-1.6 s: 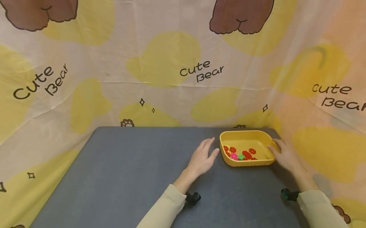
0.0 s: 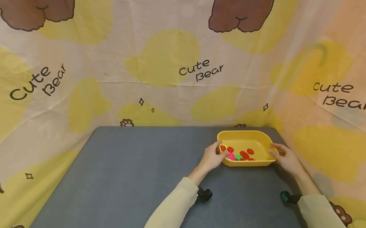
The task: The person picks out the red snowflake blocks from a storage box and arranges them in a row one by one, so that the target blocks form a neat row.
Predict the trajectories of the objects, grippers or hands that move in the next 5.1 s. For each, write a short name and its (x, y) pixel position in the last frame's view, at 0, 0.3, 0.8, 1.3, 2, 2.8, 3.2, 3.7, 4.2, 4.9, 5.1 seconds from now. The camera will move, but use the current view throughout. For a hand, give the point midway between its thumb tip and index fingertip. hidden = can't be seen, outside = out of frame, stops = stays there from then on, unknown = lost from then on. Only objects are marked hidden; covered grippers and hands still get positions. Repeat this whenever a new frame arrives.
yellow plastic storage box: (247, 148) (242, 148) (232, 150) (222, 151) (201, 151) (180, 154) (176, 157) stops
red snowflake block: (250, 152) (250, 152) (250, 152) (250, 152) (250, 152) (250, 152) (250, 152) (250, 152) (250, 152) (182, 158) (180, 158)
left hand: (223, 146) (218, 147) (208, 148) (197, 149) (175, 151) (154, 154) (149, 156) stops
right hand: (268, 147) (264, 149) (254, 151) (243, 152) (223, 153) (202, 156) (200, 160) (201, 151) (184, 153) (178, 158) (178, 161)

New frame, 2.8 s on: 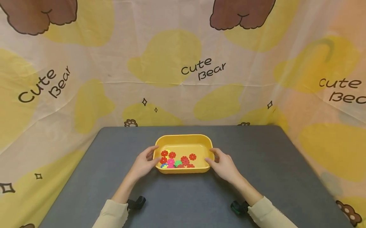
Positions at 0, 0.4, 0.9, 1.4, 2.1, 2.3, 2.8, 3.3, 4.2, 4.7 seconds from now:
red snowflake block: (193, 156) (193, 156) (193, 156) (193, 156) (187, 160) (185, 160) (183, 159) (182, 158) (206, 147) (217, 144)
right hand: (206, 155) (203, 159) (204, 150) (188, 152) (182, 157) (182, 160) (181, 162) (179, 160) (203, 149) (214, 145)

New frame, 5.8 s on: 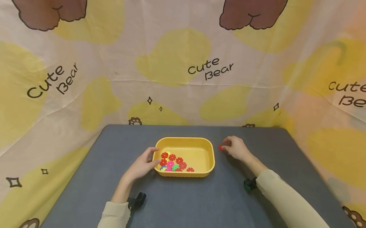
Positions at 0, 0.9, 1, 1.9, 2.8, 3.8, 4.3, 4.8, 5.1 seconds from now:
red snowflake block: (182, 165) (182, 165) (182, 165) (182, 165) (183, 163) (203, 153) (218, 141) (228, 140) (231, 143)
right hand: (221, 145) (202, 147) (197, 149) (178, 162) (179, 164) (200, 155) (214, 142) (225, 141) (227, 143)

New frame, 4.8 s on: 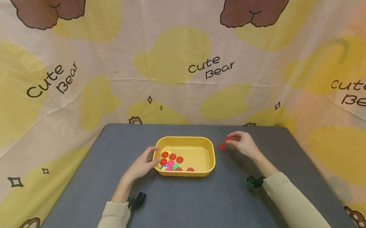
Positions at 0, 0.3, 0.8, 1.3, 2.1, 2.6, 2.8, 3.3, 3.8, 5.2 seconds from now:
red snowflake block: (229, 139) (231, 142) (230, 145) stops
red snowflake block: (190, 170) (190, 170) (190, 170) (190, 170) (190, 170) (190, 170) (190, 170) (190, 170) (187, 168) (187, 156)
right hand: (225, 140) (227, 143) (226, 145) (227, 140) (204, 143) (189, 157) (185, 161) (183, 168) (182, 169) (183, 159)

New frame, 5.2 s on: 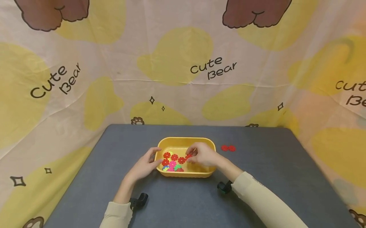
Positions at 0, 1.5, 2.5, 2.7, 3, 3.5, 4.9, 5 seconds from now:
red snowflake block: (189, 156) (241, 140) (239, 148) stops
right hand: (185, 160) (236, 141) (235, 145) (236, 143) (232, 140) (217, 143) (178, 164) (177, 165)

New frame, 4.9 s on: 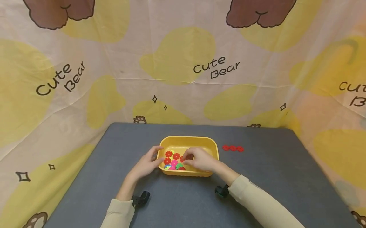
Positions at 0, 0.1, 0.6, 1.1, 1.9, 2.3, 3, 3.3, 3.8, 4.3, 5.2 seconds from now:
red snowflake block: (182, 169) (182, 169) (182, 169) (182, 167) (185, 161) (189, 159) (214, 153) (226, 150) (243, 144) (249, 147) (247, 149)
right hand: (180, 163) (179, 164) (178, 168) (178, 169) (180, 163) (185, 162) (210, 155) (222, 151) (238, 145) (244, 146) (247, 142)

